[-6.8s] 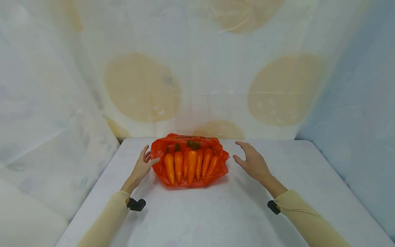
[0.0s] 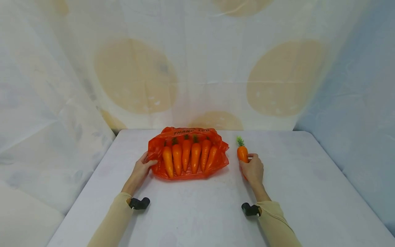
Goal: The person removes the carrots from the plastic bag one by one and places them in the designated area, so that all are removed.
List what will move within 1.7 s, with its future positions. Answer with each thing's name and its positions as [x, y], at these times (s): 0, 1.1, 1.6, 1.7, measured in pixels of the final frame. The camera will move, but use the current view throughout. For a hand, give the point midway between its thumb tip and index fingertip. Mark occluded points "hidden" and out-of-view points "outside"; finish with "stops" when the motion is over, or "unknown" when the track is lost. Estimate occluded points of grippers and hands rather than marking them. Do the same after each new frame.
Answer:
right hand: [246, 159] [237, 148] [222, 145] [219, 145]

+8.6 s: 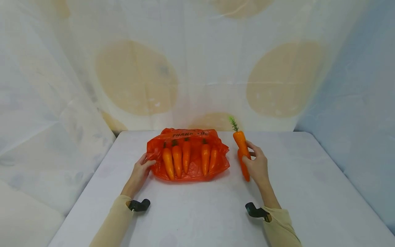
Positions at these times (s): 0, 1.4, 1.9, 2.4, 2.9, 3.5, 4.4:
orange carrot with green top: [243, 145] [256, 160] stops
right hand: [246, 148] [259, 162] [259, 162] [262, 159] [263, 152] [254, 147] [224, 144]

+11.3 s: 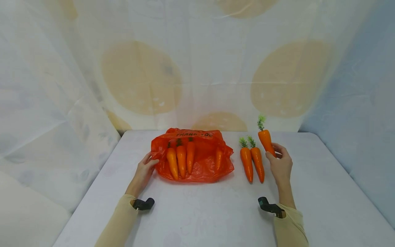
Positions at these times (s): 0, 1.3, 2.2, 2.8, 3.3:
orange carrot with green top: [267, 143] [267, 158] stops
right hand: [271, 147] [271, 161] [268, 153] [248, 145] [225, 146]

